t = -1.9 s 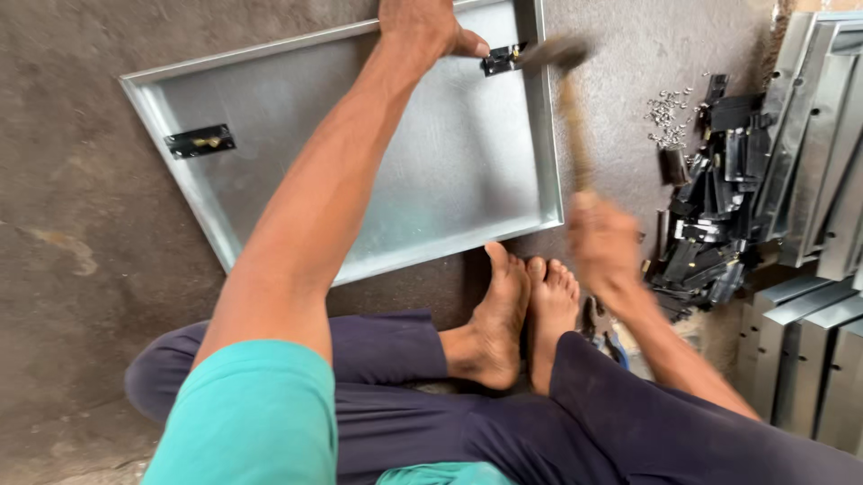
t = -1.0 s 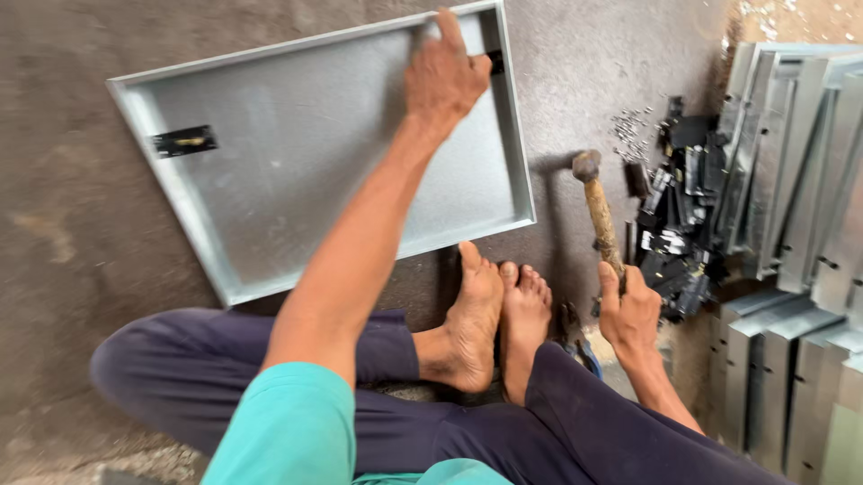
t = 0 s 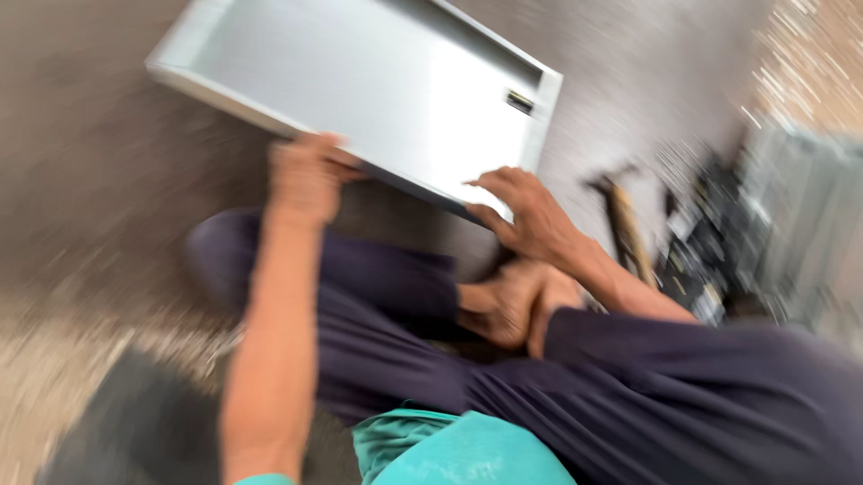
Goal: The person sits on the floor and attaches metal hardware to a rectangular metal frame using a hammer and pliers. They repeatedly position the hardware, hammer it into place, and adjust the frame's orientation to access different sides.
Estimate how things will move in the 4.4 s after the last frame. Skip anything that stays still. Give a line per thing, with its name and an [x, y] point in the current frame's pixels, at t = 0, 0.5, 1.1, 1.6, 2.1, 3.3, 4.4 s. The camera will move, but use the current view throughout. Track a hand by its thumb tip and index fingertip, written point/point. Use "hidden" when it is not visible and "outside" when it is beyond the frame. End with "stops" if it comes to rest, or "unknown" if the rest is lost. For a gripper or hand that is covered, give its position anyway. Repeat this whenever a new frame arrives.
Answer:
rectangular metal tray: [371, 88] [377, 50] outside outside [452, 23] [493, 25] [282, 10]
blue-handled pliers: [588, 248] [588, 248] [579, 277] [619, 102] [613, 107] [632, 136] [541, 233]
left hand: [328, 135]/[334, 140] [441, 133]/[425, 109] outside outside [511, 45]/[489, 25] [508, 36]/[501, 38] [348, 107]/[323, 110]
right hand: [474, 207]/[470, 185] [637, 305]/[638, 302] [573, 310]/[586, 290] [576, 169]/[579, 141] [566, 189]/[559, 136] [599, 219]/[587, 198] [513, 181]/[525, 167]

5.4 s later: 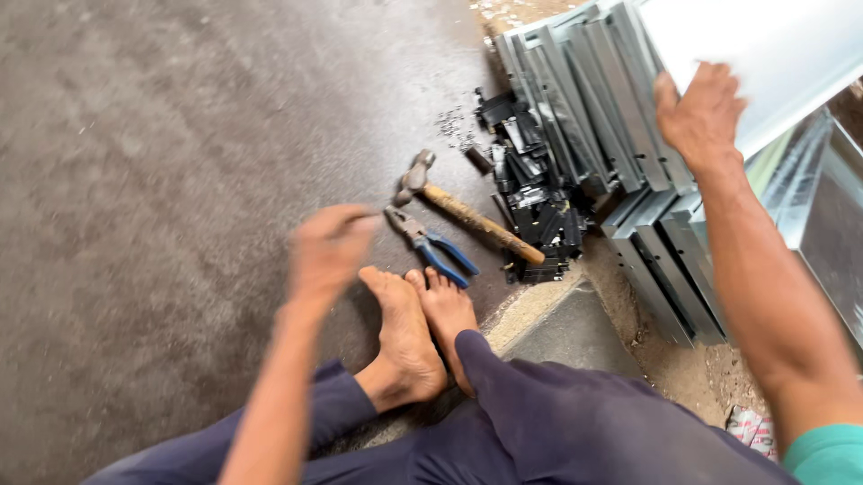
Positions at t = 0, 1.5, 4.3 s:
rectangular metal tray: [762, 61] [188, 247] hidden
wooden-handled hammer: [469, 216] [487, 186] [277, 258]
left hand: [367, 227]/[363, 213] [335, 290]/[309, 289] unknown
right hand: [661, 86]/[695, 67] [507, 217]/[518, 203] [342, 275]/[335, 235]

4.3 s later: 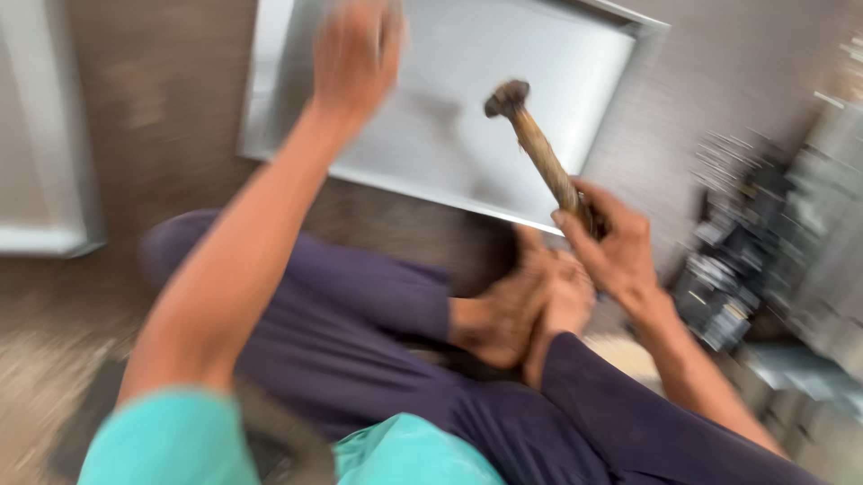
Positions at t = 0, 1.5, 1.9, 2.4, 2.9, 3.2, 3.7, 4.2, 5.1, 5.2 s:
rectangular metal tray: hidden [431, 116] [496, 78] stops
wooden-handled hammer: [543, 159] [708, 240] [759, 297] stops
black latch with brass bolt: hidden hidden hidden [746, 263] [539, 91] [531, 109] [563, 121] [610, 118] [621, 121] [624, 118]
right hand: [556, 214]/[572, 173] [706, 280]/[725, 242] [762, 265]/[783, 257] [729, 249]/[735, 234] [738, 187]/[738, 187] [699, 192]/[692, 194] [648, 205]/[646, 203] [609, 142]/[611, 136] [606, 136]/[615, 133] [589, 143]/[601, 146]

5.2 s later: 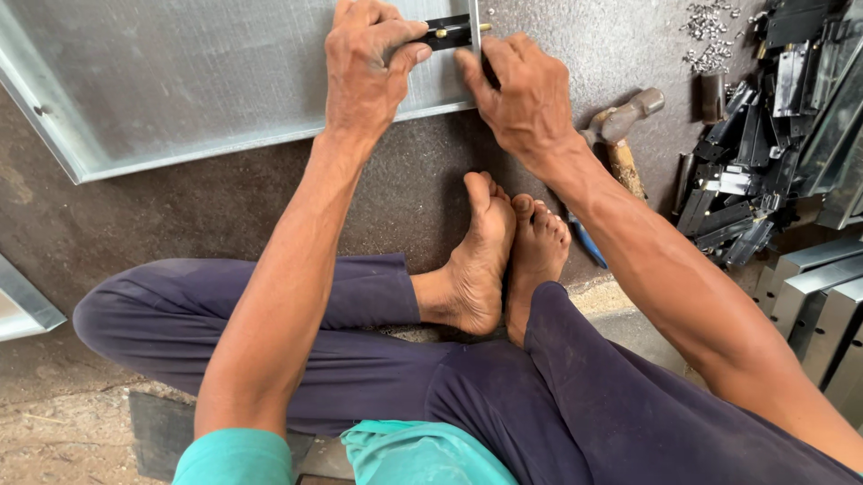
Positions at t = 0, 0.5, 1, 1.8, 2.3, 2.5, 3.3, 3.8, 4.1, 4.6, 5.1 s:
rectangular metal tray: [243, 51] [263, 67] [263, 68] [254, 28] stops
wooden-handled hammer: [624, 164] [624, 164] [621, 165] [538, 99] [803, 144] [850, 159] [619, 163] [768, 141] [649, 118] [659, 212] [694, 205]
black latch with brass bolt: [446, 32] [473, 28] [450, 43] [457, 28] [460, 35] stops
short thick steel cylinder: [712, 97] [712, 97] [712, 97] [712, 97] [712, 97] [712, 97] [712, 97] [712, 97] [712, 97] [623, 101] [476, 23]
thin steel punch: [681, 182] [681, 182] [681, 182] [681, 182] [681, 182] [642, 147] outside outside outside [575, 147] [638, 253]
left hand: [436, 42]/[432, 24] [453, 45]/[446, 29] [453, 47]/[438, 28] [446, 33]/[435, 43] [567, 146]/[592, 135] [626, 193]/[647, 194] outside [477, 1]/outside outside [581, 94]/[608, 77] [476, 24]/outside
right hand: [466, 58]/[486, 54] [522, 90]/[540, 70] [621, 205]/[644, 188] [546, 147]/[554, 170] [757, 188]/[712, 214] [791, 209]/[735, 231] [626, 212]/[611, 239] [640, 178]/[630, 185] [605, 172]/[613, 191] [636, 256]/[617, 282] [663, 257]/[646, 282]

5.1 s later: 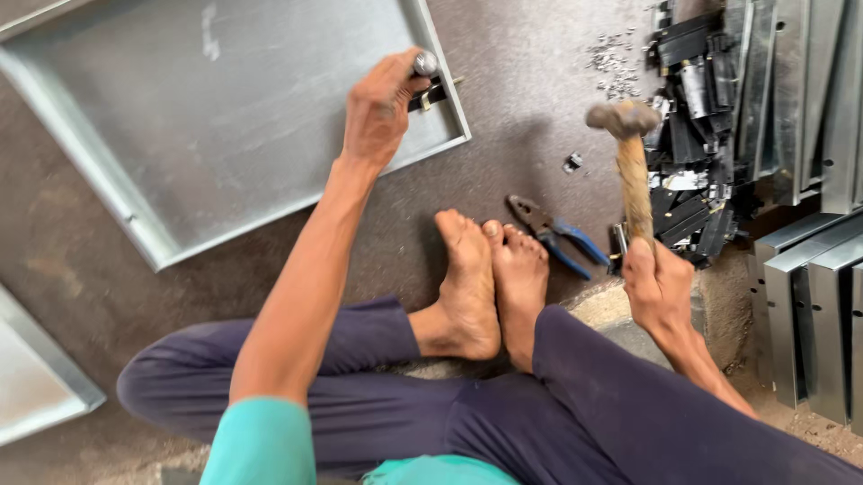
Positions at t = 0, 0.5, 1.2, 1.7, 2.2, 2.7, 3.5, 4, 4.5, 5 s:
rectangular metal tray: [229, 108] [229, 108] [229, 108] [229, 108] [229, 108] [125, 157] [272, 150] [263, 150] [262, 148] [253, 127]
wooden-handled hammer: [634, 182] [574, 111] [483, 133] [642, 184] [627, 181] [627, 181] [549, 176] [438, 145] [463, 127] [501, 105]
black latch with brass bolt: [429, 96] [429, 96] [429, 96] [440, 90] [417, 61] stops
short thick steel cylinder: [425, 66] [432, 65] [444, 62] [594, 239] stops
left hand: [430, 71]/[431, 43] [424, 77]/[427, 46] [432, 68]/[434, 36] [432, 95]/[425, 90] [426, 174]/[384, 115] [401, 69]/[366, 74] [416, 153]/[404, 143] [418, 147]/[407, 138] [414, 148]/[406, 137] [406, 59]/[401, 59]
right hand: [637, 245]/[628, 272] [608, 190]/[604, 218] [567, 172]/[602, 176] [629, 181]/[646, 174] [636, 83]/[634, 76] [445, 74]/[443, 63] [598, 218]/[605, 206] [516, 194]/[526, 206] [523, 190]/[535, 210] [543, 190]/[543, 208]

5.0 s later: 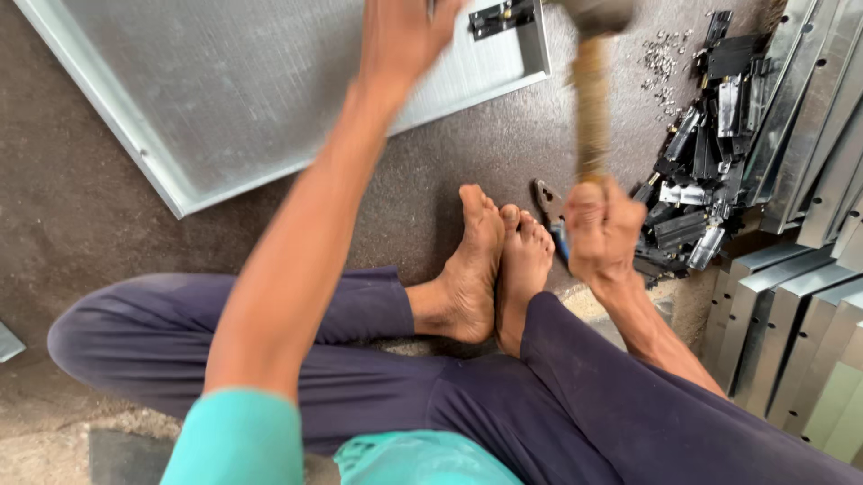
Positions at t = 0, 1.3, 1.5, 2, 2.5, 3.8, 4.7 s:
rectangular metal tray: [283, 67] [285, 49] [285, 47] [284, 42] [283, 43] [313, 82] [290, 101]
wooden-handled hammer: [592, 101] [597, 99] [765, 124] [537, 105] [624, 188] [625, 218] [625, 218]
left hand: [464, 29]/[457, 28] [470, 15]/outside [465, 18]/outside [461, 7]/outside [496, 27]/outside [435, 205]/[409, 185] [388, 74]/[374, 19]
right hand: [583, 193]/[572, 211] [592, 188]/[579, 204] [634, 187]/[609, 187] [564, 197]/[558, 195] [628, 235]/[639, 243] [686, 97]/[678, 76] [671, 79]/[683, 71]

